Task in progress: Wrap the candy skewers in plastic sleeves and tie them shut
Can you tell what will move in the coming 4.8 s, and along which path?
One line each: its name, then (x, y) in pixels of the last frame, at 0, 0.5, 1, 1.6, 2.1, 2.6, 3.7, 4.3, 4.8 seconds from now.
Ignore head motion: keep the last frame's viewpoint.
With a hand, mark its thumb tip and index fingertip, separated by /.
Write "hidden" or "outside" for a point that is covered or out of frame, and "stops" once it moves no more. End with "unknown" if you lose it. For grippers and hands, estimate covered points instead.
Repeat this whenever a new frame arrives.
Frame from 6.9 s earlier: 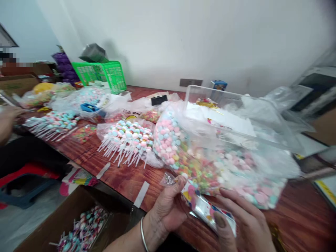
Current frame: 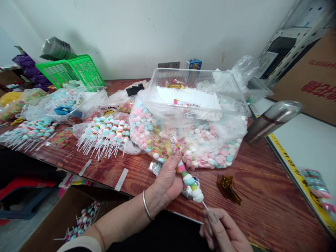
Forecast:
clear printed plastic sleeve: (177, 155) (173, 155) (174, 156) (175, 166) (178, 168) (177, 170) (178, 168) (178, 164) (176, 165)
blue and white marshmallow skewer: (190, 182) (185, 176) (184, 176) (181, 175) (182, 175) (180, 175) (181, 172) (183, 173) (180, 172)
left hand: (180, 150)/(181, 155) (174, 151)/(181, 160) (174, 151)/(181, 159) (179, 153)/(180, 155) (187, 161)/(188, 168) (175, 151)/(177, 156) (182, 158)/(183, 157) (185, 160)/(189, 162) (185, 157)/(184, 165)

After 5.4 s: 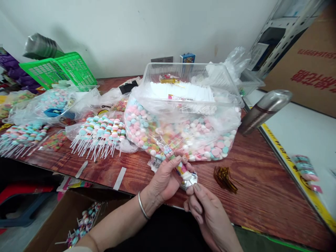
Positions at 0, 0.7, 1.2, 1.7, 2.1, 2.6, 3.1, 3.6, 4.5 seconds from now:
clear printed plastic sleeve: (174, 159) (179, 162) (178, 164) (179, 162) (182, 162) (186, 163) (184, 159) (188, 162) (192, 161)
blue and white marshmallow skewer: (176, 163) (179, 163) (178, 164) (179, 161) (181, 160) (184, 160) (183, 158) (188, 160) (193, 158)
left hand: (180, 156)/(182, 155) (179, 154)/(183, 154) (176, 150)/(179, 155) (183, 154)/(186, 161) (185, 156)/(190, 162) (202, 173)/(205, 168) (201, 173)/(205, 173) (199, 177)/(203, 178) (195, 170)/(196, 173)
right hand: (194, 184)/(187, 194) (191, 187)/(188, 192) (191, 187)/(188, 187) (193, 182)/(188, 193) (195, 185)/(189, 182) (200, 177)/(195, 176) (197, 179)/(194, 182) (199, 180)/(194, 187) (243, 181)/(240, 183)

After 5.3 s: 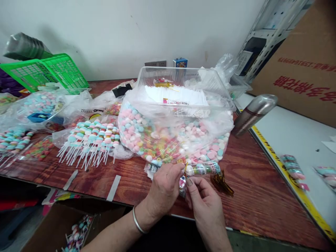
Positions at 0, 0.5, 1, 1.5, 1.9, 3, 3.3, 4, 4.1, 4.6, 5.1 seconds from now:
clear printed plastic sleeve: (200, 170) (190, 157) (190, 157) (194, 158) (189, 157) (199, 216) (191, 176) hidden hidden hidden hidden
blue and white marshmallow skewer: (200, 170) (190, 157) (190, 157) (194, 158) (189, 157) (200, 217) (191, 176) hidden hidden hidden hidden
clear printed plastic sleeve: hidden hidden hidden hidden hidden hidden hidden (171, 184) (171, 184) (160, 175) (162, 177)
left hand: (179, 174)/(186, 168) (186, 171)/(187, 173) (178, 169)/(184, 171) (183, 175)/(189, 172) (180, 173)/(185, 178) (183, 198)/(213, 200) (193, 208)/(197, 196) (76, 216)/(66, 217) (83, 209)/(74, 207) (164, 176)/(163, 180) (152, 171)/(157, 178)
right hand: (188, 179)/(187, 184) (188, 176)/(187, 171) (185, 176)/(186, 173) (187, 178)/(184, 179) (183, 176)/(181, 175) (192, 200)/(187, 198) unknown

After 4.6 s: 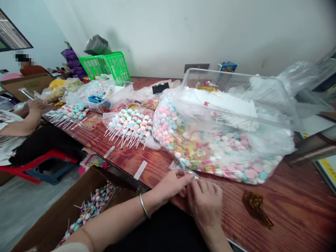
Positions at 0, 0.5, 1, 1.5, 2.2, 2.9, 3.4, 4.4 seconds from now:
clear printed plastic sleeve: (186, 174) (188, 176) (193, 171) (193, 173) (190, 168) (178, 170) (124, 147) (176, 153)
left hand: (192, 174)/(189, 179) (181, 166)/(184, 174) (189, 167)/(191, 168) (188, 161)/(181, 166) (185, 160)/(179, 163) (181, 161)/(177, 162) (122, 143)/(119, 147) (174, 145)/(171, 153)
right hand: (190, 182)/(190, 183) (192, 185)/(197, 173) (201, 175)/(199, 170) (213, 180)/(207, 190) (205, 182)/(210, 174) (188, 173)/(184, 172) (135, 135)/(136, 138) unknown

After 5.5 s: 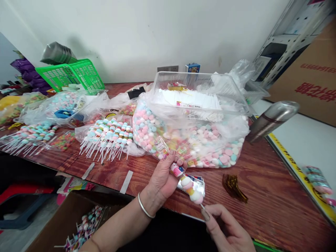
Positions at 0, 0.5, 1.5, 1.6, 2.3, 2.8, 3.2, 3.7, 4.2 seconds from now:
clear printed plastic sleeve: (169, 158) (175, 158) (178, 158) (178, 159) (180, 162) (185, 169) (190, 166) (189, 168) (188, 171)
pink and white marshmallow skewer: (186, 183) (189, 183) (189, 181) (189, 181) (190, 180) (190, 181) (194, 175) (192, 175) (189, 174)
left hand: (176, 151)/(174, 154) (182, 154)/(183, 158) (182, 156)/(187, 166) (182, 156)/(187, 166) (190, 162)/(189, 159) (188, 158)/(188, 165) (198, 165)/(199, 171) (194, 161)/(196, 168) (190, 157)/(192, 164)
right hand: (203, 212)/(202, 214) (206, 205)/(201, 220) (201, 204)/(199, 213) (200, 205)/(199, 210) (203, 199)/(201, 215) (201, 206)/(198, 206) (202, 194)/(199, 204) (202, 200)/(196, 206) (198, 199)/(196, 204)

